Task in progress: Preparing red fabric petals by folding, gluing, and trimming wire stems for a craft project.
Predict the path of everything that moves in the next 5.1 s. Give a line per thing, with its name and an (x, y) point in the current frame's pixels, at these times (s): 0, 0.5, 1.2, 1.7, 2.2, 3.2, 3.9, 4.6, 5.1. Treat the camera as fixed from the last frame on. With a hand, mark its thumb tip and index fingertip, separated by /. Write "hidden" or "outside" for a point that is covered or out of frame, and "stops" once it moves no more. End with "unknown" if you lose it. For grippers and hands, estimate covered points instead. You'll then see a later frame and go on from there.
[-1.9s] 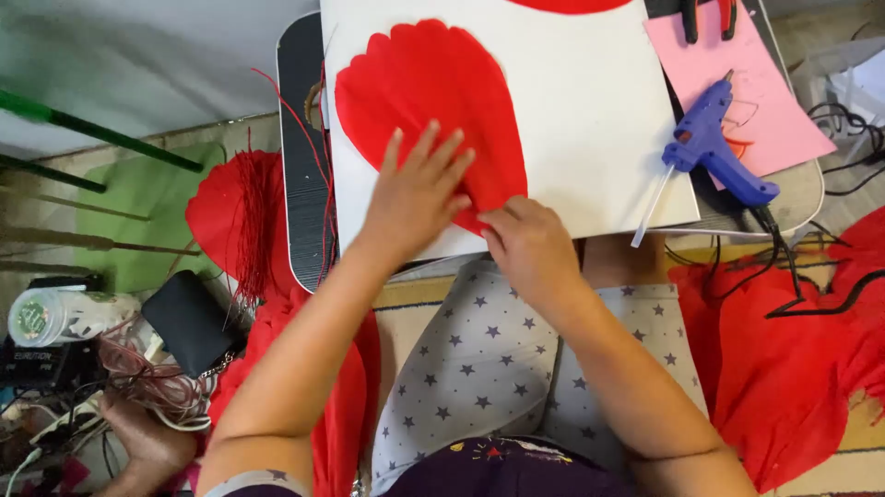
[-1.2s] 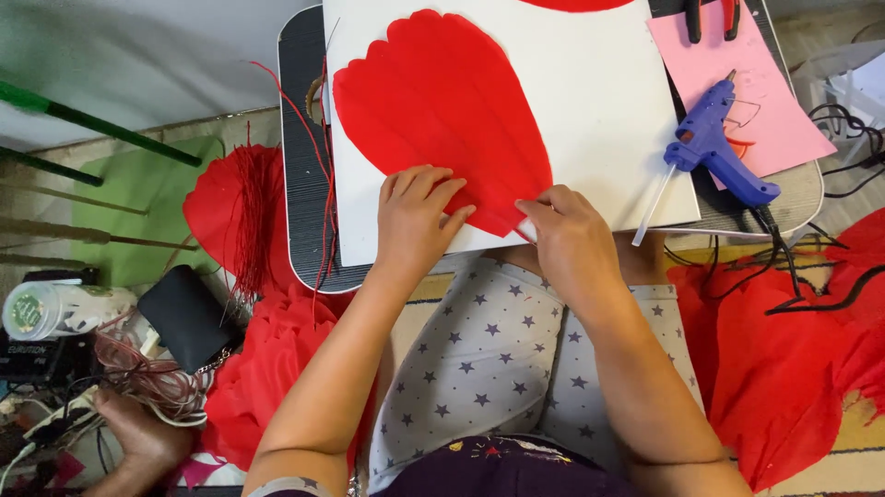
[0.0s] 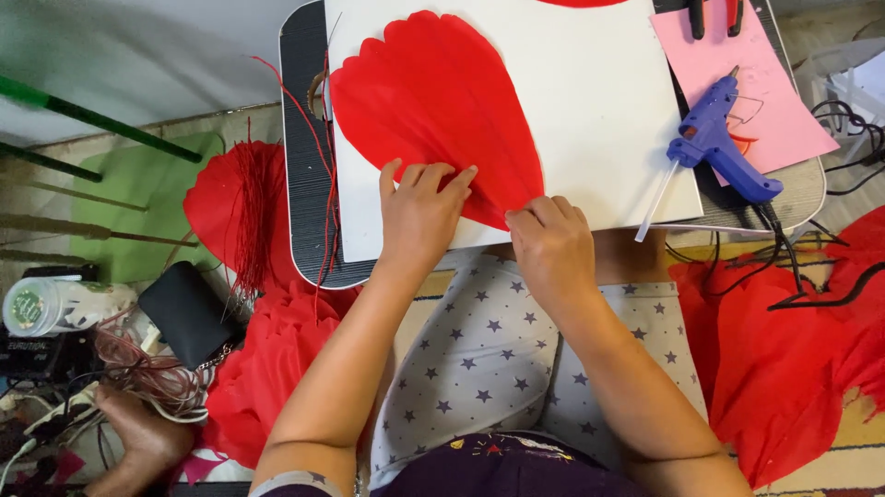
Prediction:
left hand: (468, 185)/(471, 170) (420, 152)/(416, 120) (478, 214)/(493, 193) (477, 216)/(492, 199) (478, 219)/(493, 201) (480, 216)/(495, 203) (495, 222)/(502, 180) (492, 233)/(499, 187) (415, 115)/(401, 58)
right hand: (513, 219)/(510, 220) (511, 226)/(506, 219) (531, 214)/(539, 202) (539, 218)/(537, 199) (547, 217)/(539, 194) (524, 229)/(519, 211) (520, 230)/(515, 213) (505, 223)/(506, 217) (513, 230)/(509, 220)

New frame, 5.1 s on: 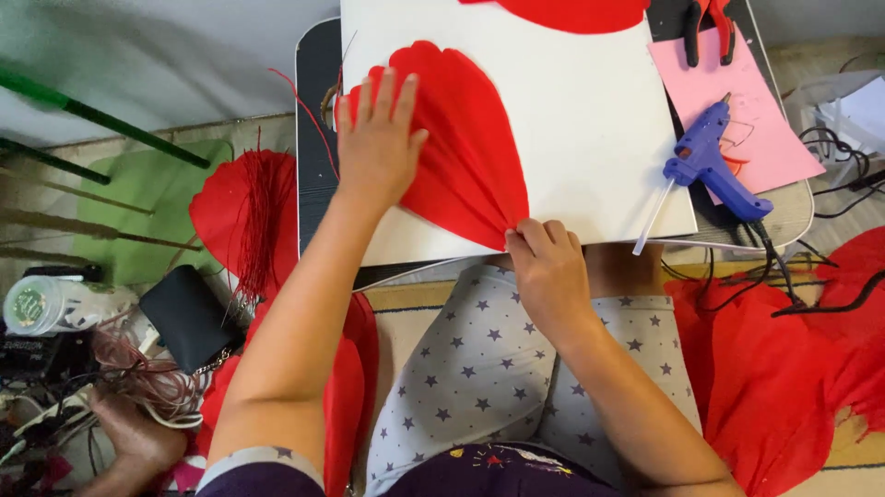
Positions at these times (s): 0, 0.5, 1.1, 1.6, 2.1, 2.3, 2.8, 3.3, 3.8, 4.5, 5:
red scalloped fabric petal with wire stems: (445, 135) (427, 131) (423, 115) (420, 113) (419, 121) (420, 121) (428, 118) (428, 117) (427, 122) (418, 124) (416, 122)
left hand: (421, 132)/(409, 78) (480, 211)/(488, 164) (480, 192)/(485, 148) (486, 183)/(493, 131) (498, 243)/(508, 194) unknown
right hand: (513, 245)/(510, 236) (517, 236)/(513, 229) (511, 219)/(508, 214) (506, 226)/(506, 220) (532, 243)/(546, 235) (529, 243)/(539, 235) (551, 223)/(550, 221) (532, 218)/(539, 215) (544, 205)/(549, 204) (523, 222)/(519, 208) (522, 230)/(513, 215)

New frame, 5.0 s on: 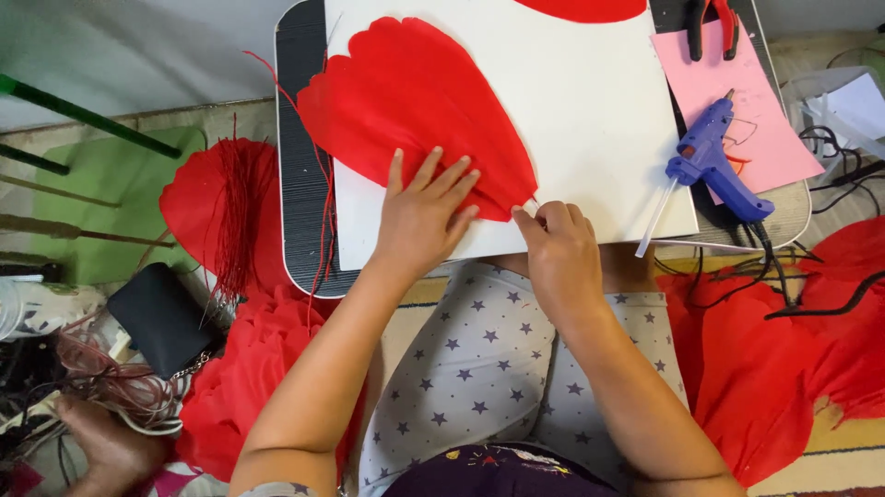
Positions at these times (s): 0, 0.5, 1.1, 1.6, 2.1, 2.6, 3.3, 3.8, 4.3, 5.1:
left hand: (476, 208)/(478, 174) (487, 240)/(502, 209) (380, 134)/(376, 83) (493, 240)/(494, 188) (495, 240)/(497, 190) (494, 240)/(494, 190) (496, 238)/(491, 193) (496, 239)/(492, 194) (498, 239)/(494, 192) (498, 238)/(503, 192)
right hand: (525, 227)/(516, 212) (523, 230)/(516, 210) (518, 231)/(510, 206) (538, 211)/(544, 207) (536, 214)/(538, 209) (524, 221)/(523, 211) (538, 213)/(527, 196) (536, 206)/(533, 193) (527, 215)/(520, 204) (522, 211)/(518, 195)

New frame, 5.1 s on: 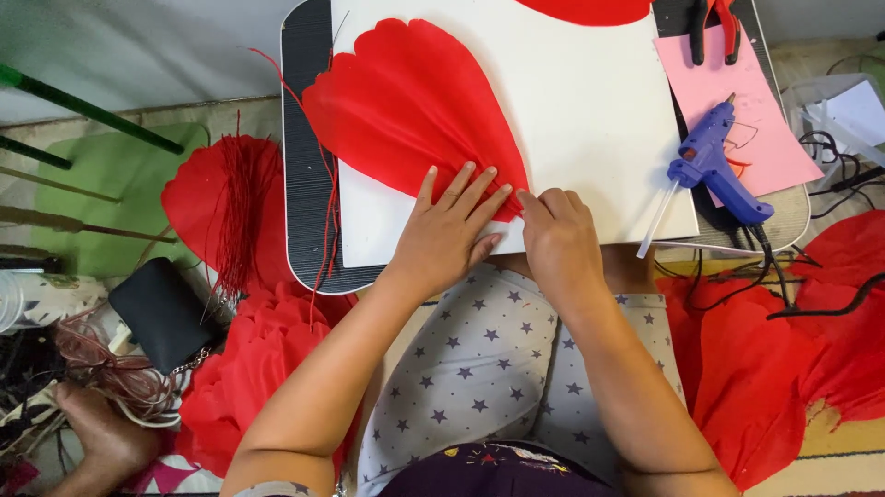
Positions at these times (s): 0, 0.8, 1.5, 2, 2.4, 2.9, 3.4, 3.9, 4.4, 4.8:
red scalloped fabric petal with wire stems: (413, 113) (421, 105) (411, 115) (423, 119) (434, 121) (425, 134) (421, 137) (426, 138) (439, 138) (438, 139)
red and black handled pliers: (714, 17) (714, 17) (714, 17) (714, 17) (714, 17) (714, 17) (714, 17) (714, 17) (714, 17) (664, 137)
left hand: (500, 236)/(505, 190) (490, 195)/(497, 144) (501, 225)/(498, 171) (506, 243)/(516, 199) (508, 261)/(522, 213) (492, 274)/(522, 236) (484, 269)/(520, 239) (495, 283)/(524, 231) stops
right hand: (524, 209)/(520, 193) (523, 216)/(517, 195) (529, 220)/(526, 213) (567, 259)/(565, 261) (533, 251)/(522, 266) (528, 260)/(523, 267) (525, 258)/(515, 267) (530, 255)/(518, 263) (741, 244)/(744, 243) (734, 13)/outside

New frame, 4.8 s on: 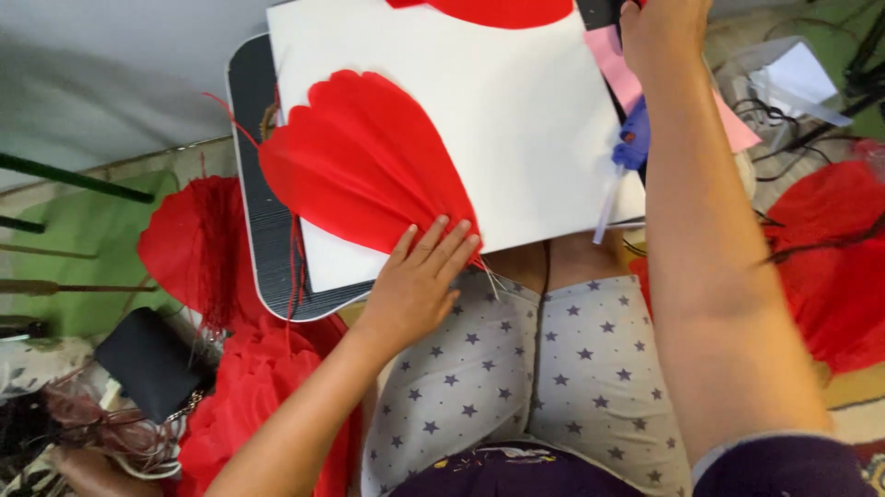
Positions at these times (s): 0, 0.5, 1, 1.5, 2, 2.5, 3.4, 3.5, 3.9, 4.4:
red scalloped fabric petal with wire stems: (371, 163) (367, 153) (364, 151) (379, 147) (381, 148) (381, 143) (393, 154) (399, 155) (379, 183) (377, 188)
red and black handled pliers: (564, 147) (547, 231) (536, 289) (516, 282) (513, 287) (514, 290) (522, 311) (525, 319) (525, 343) (527, 337)
left hand: (456, 294)/(473, 235) (452, 287)/(469, 227) (443, 292)/(468, 236) (437, 289)/(471, 238) (438, 286)/(472, 237) (443, 288)/(473, 236) (456, 296)/(480, 237) (461, 299)/(474, 242) (465, 273)/(465, 284) (480, 283)/(468, 282)

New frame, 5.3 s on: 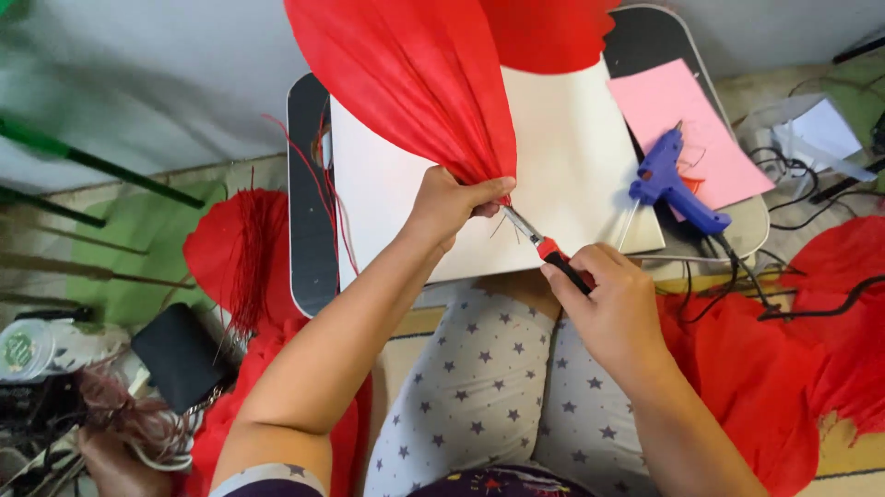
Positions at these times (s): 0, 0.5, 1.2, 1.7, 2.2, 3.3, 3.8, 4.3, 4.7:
red scalloped fabric petal with wire stems: (412, 66) (456, 48) (434, 60) (406, 76) (405, 65) (535, 114) (468, 100) (424, 98) (487, 117)
red and black handled pliers: (548, 250) (563, 260) (564, 260) (558, 253) (570, 264) (574, 324) (580, 319) (580, 305) (570, 326)
left hand: (511, 185)/(497, 184) (516, 182)/(504, 178) (523, 191)/(508, 184) (511, 184)/(497, 186) (513, 188)/(507, 191) (518, 259)/(534, 235) (514, 243)/(513, 242) (501, 228)/(501, 218) (510, 263)/(516, 249)
right hand: (547, 266)/(572, 282) (588, 260)/(567, 269) (573, 274)/(573, 284) (547, 260)/(569, 229) (564, 292)/(582, 291) (593, 347)/(595, 337) (589, 349)/(572, 299) (582, 339)/(602, 321) (594, 340)/(590, 344)

